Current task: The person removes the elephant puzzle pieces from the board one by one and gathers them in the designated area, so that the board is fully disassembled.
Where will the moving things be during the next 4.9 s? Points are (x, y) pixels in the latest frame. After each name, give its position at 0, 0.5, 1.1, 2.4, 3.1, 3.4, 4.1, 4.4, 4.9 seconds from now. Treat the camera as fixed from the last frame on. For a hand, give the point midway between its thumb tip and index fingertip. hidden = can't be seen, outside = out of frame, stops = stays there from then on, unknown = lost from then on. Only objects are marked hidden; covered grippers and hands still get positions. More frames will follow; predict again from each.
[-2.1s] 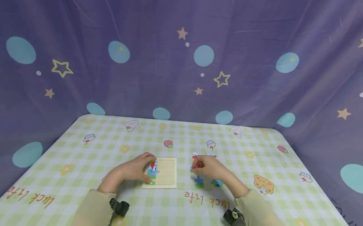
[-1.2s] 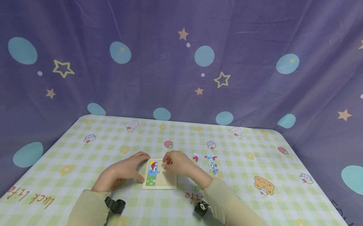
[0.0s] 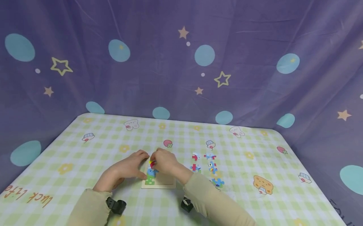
yellow and red puzzle piece: (153, 163) (152, 163) (153, 162) (153, 162) (153, 163) (154, 161) (169, 155) (177, 156) (187, 155)
right hand: (148, 164) (148, 164) (148, 163) (149, 162) (150, 161) (152, 158) (165, 152) (172, 152) (183, 153)

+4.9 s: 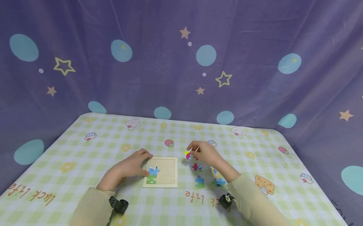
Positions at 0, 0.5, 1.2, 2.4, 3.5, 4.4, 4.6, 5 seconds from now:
yellow and red puzzle piece: (188, 155) (199, 154) (214, 154) (223, 155) stops
right hand: (184, 152) (196, 151) (210, 151) (219, 152) stops

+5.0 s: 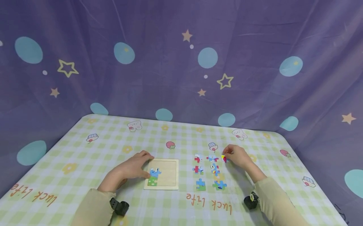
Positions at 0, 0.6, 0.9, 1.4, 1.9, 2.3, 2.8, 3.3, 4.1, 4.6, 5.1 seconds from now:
blue elephant puzzle piece: (155, 173) (155, 173) (155, 173) (155, 173) (155, 173) (155, 173) (155, 173) (154, 173) (154, 172) (154, 172) (163, 168)
right hand: (220, 155) (204, 153) (195, 154) (180, 158) (166, 162) (159, 167) (155, 172) (153, 174) (153, 171) (154, 169) (162, 165)

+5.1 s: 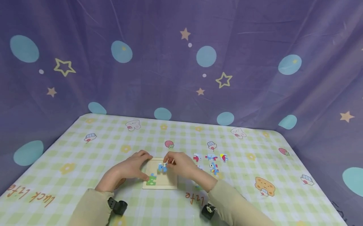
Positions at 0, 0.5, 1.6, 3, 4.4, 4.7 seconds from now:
blue elephant puzzle piece: (162, 168) (176, 166) (208, 168) (227, 168) stops
right hand: (161, 165) (174, 164) (206, 164) (225, 166) (224, 165) (217, 165)

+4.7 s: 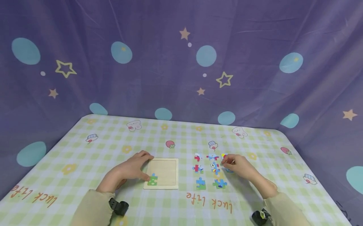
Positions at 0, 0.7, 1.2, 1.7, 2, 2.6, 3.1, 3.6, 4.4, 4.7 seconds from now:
green corner puzzle piece: (153, 180) (153, 180) (153, 180) (153, 180) (153, 180) (152, 180) (153, 179) (154, 179) (170, 176) (175, 175)
right hand: (218, 165) (192, 164) (174, 167) (161, 171) (153, 174) (150, 177) (151, 176) (153, 175) (167, 171) (173, 170)

